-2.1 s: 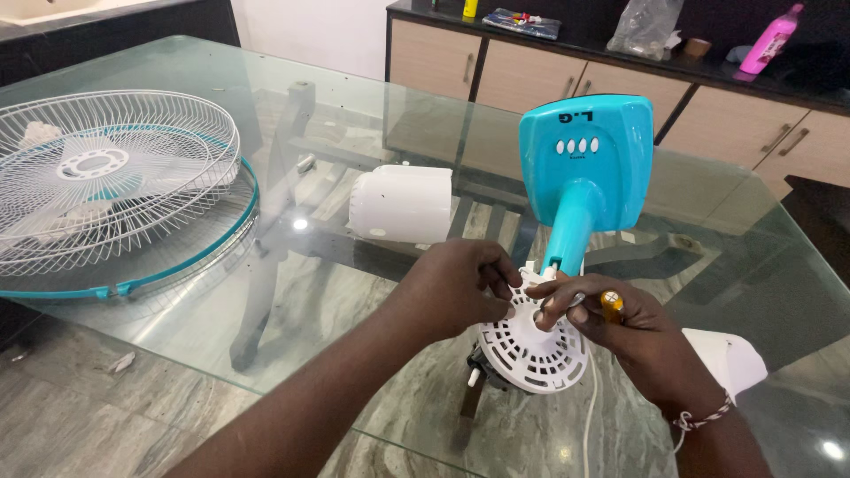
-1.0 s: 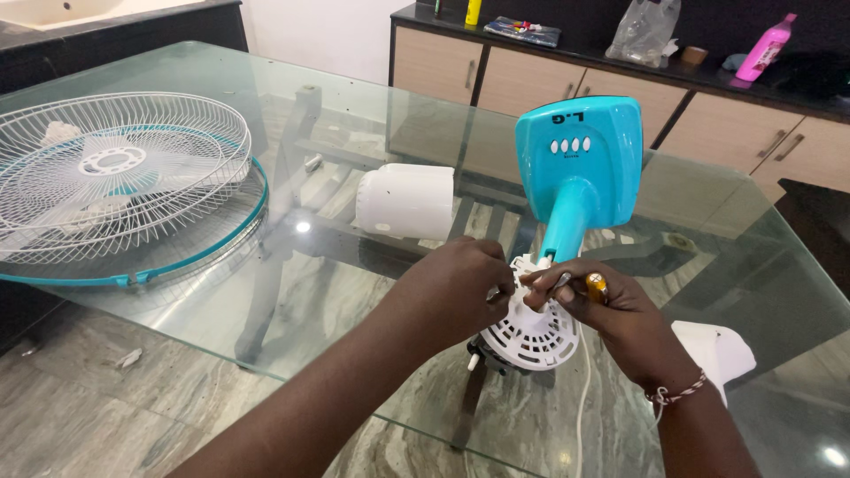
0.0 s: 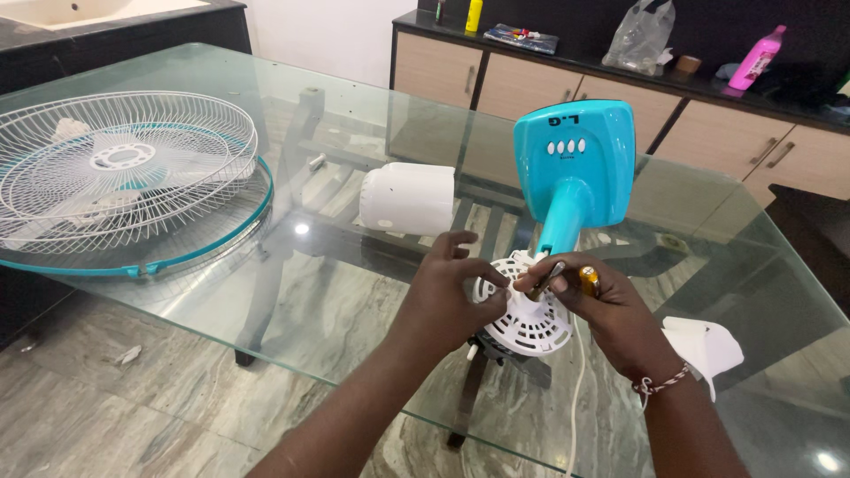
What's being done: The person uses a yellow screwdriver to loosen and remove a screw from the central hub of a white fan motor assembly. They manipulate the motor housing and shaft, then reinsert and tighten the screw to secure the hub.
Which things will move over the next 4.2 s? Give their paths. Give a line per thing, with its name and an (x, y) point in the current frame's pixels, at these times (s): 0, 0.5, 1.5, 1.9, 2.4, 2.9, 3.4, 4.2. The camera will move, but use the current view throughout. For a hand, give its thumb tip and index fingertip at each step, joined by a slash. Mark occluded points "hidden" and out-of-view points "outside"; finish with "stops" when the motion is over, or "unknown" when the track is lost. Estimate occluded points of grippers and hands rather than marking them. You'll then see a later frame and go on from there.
yellow screwdriver: (588, 279) (650, 234) (547, 227) (541, 236) (524, 227) (537, 225) (536, 227) (521, 222)
right hand: (555, 281)/(537, 272) (699, 201)/(644, 222) (545, 207)/(539, 221) (538, 216)/(535, 228) (504, 232)/(531, 176) (516, 227)/(556, 180) (515, 228)/(560, 183) (508, 221)/(538, 179)

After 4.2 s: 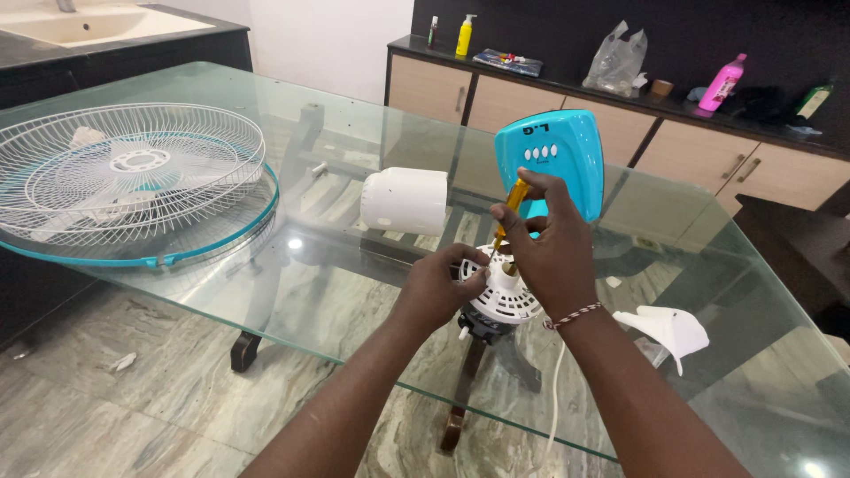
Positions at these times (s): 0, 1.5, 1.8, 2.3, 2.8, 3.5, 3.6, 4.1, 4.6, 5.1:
yellow screwdriver: (510, 210) (494, 215) (490, 221) (495, 223) (502, 221) (496, 220) (498, 221) (494, 214) stops
right hand: (499, 209)/(524, 173) (484, 205)/(503, 183) (485, 207)/(503, 183) (483, 205)/(493, 184) (494, 195)/(503, 182) (492, 203)/(502, 176) (488, 201)/(500, 176) (494, 193)/(497, 177) stops

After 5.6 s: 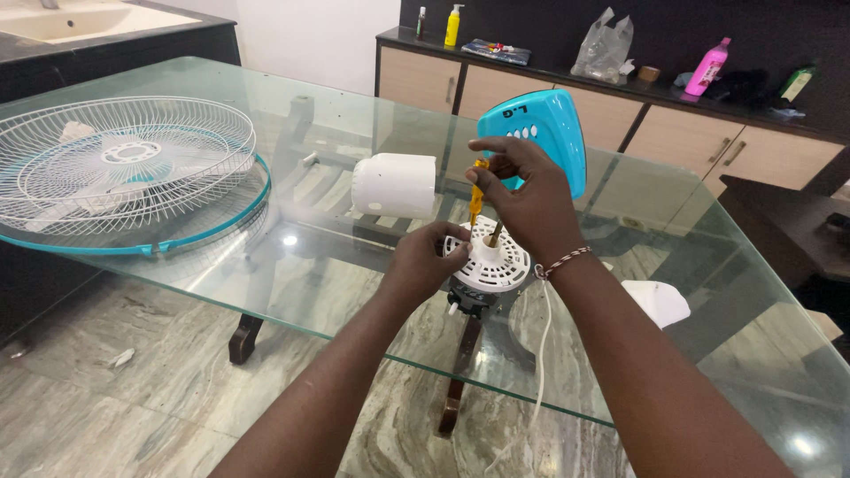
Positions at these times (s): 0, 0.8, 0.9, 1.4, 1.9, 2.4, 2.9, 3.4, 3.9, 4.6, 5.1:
yellow screwdriver: (477, 197) (478, 196) (477, 196) (484, 195) (562, 244) (567, 242) (573, 239) (523, 214) (507, 210) (465, 189) (451, 184)
teal fan body with white motor assembly: (489, 256) (489, 256) (489, 256) (484, 255) (493, 256) (505, 261) (500, 256) (484, 252) (477, 249) (419, 223) (409, 215)
left hand: (467, 250)/(463, 239) (466, 249)/(462, 240) (466, 249)/(462, 239) (461, 250)/(459, 240) (470, 248)/(470, 238) (485, 251)/(485, 239) (477, 246)/(476, 235) (458, 244)/(453, 225) (508, 298)/(435, 231) (426, 264)/(399, 192) (420, 254)/(400, 200)
right hand: (470, 173)/(473, 154) (474, 174)/(473, 152) (468, 176)/(471, 156) (486, 163)/(497, 156) (546, 248)/(550, 252) (522, 292)/(528, 284) (550, 231)/(557, 236) (502, 207)/(500, 213) (489, 207)/(492, 210) (445, 198)/(442, 199) (431, 192)/(431, 187)

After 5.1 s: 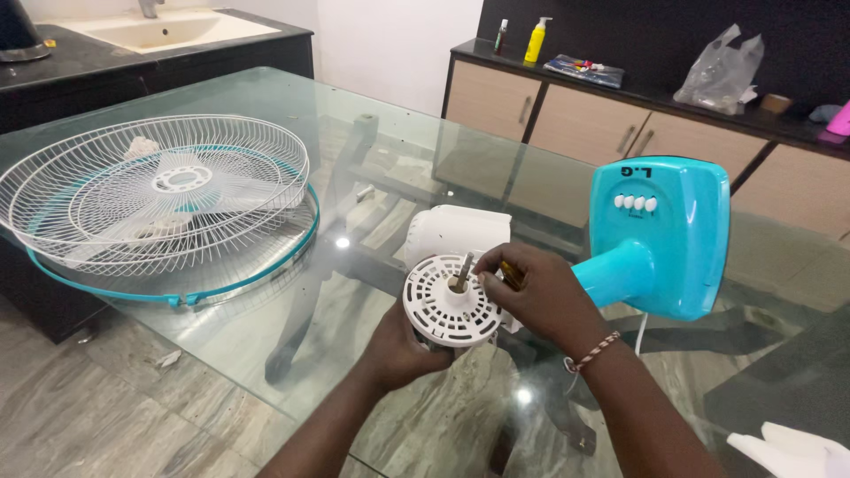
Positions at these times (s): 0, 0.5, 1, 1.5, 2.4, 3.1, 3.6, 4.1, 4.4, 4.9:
yellow screwdriver: (509, 272) (523, 277) (530, 278) (535, 271) (516, 251) (507, 266) (501, 277) (500, 286) (498, 283) (499, 257)
teal fan body with white motor assembly: (453, 300) (460, 314) (464, 323) (464, 323) (444, 285) (443, 287) (445, 290) (443, 301) (450, 304) (456, 293)
left hand: (459, 355)/(445, 277) (466, 366)/(440, 263) (471, 372)/(444, 270) (469, 375)/(443, 268) (454, 341)/(417, 251) (450, 340)/(428, 266) (449, 350)/(418, 255) (432, 261)/(430, 229) (463, 278)/(449, 268) (456, 278)/(447, 271)
right hand: (482, 280)/(483, 271) (488, 289)/(488, 286) (507, 291)/(498, 287) (504, 274)/(502, 285) (487, 253)/(487, 241) (472, 275)/(468, 268) (477, 282)/(467, 275) (477, 287)/(462, 275) (482, 281)/(463, 267) (518, 247)/(524, 235)

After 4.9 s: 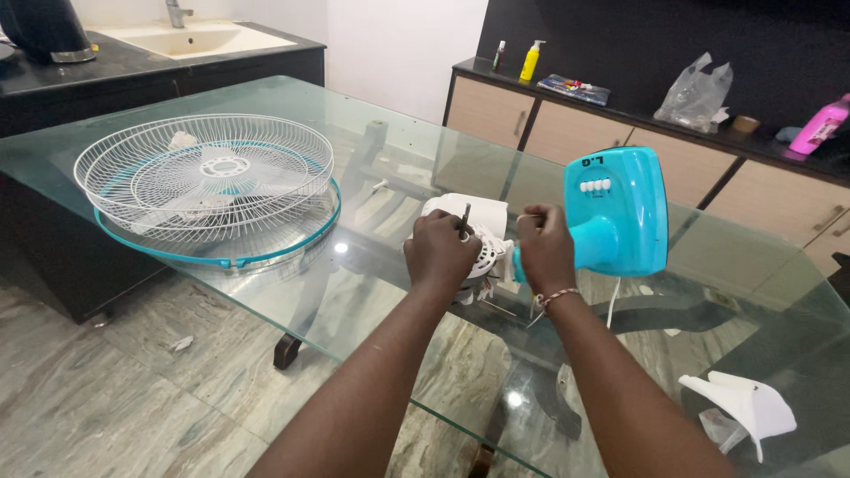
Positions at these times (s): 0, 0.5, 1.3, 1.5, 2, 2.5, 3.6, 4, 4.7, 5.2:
yellow screwdriver: (508, 223) (511, 197) (502, 195) (500, 194) (498, 197) (501, 196) (491, 234) (493, 237) (502, 245) (503, 244)
right hand: (523, 217)/(528, 209) (511, 182)/(516, 156) (501, 183)/(504, 155) (497, 182)/(501, 156) (494, 185)/(500, 162) (500, 183)/(509, 162) (481, 241)/(483, 232) (479, 243)/(484, 234) (488, 249)/(484, 236) (492, 249)/(483, 237)

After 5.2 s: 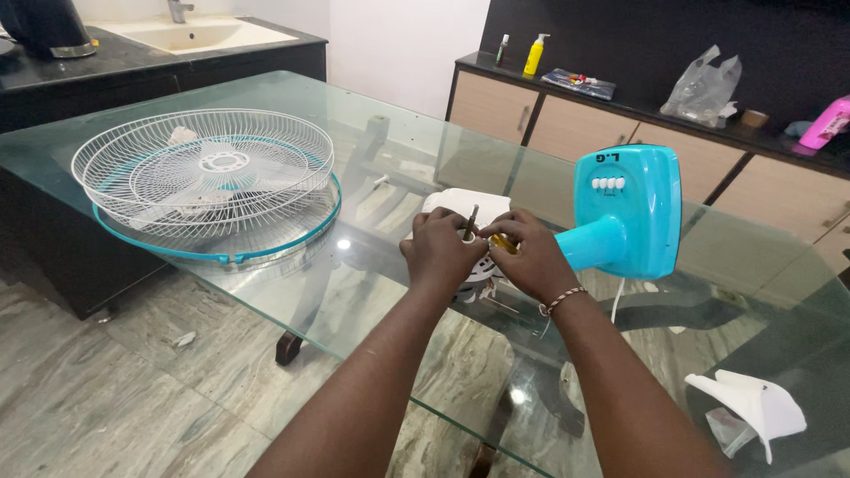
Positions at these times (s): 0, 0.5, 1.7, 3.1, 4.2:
yellow screwdriver: (503, 243) (524, 207) (496, 197) stops
right hand: (493, 248)/(483, 235) (534, 181)/(539, 164) (494, 179)/(498, 157) (477, 194)/(494, 153) (492, 190)/(501, 156)

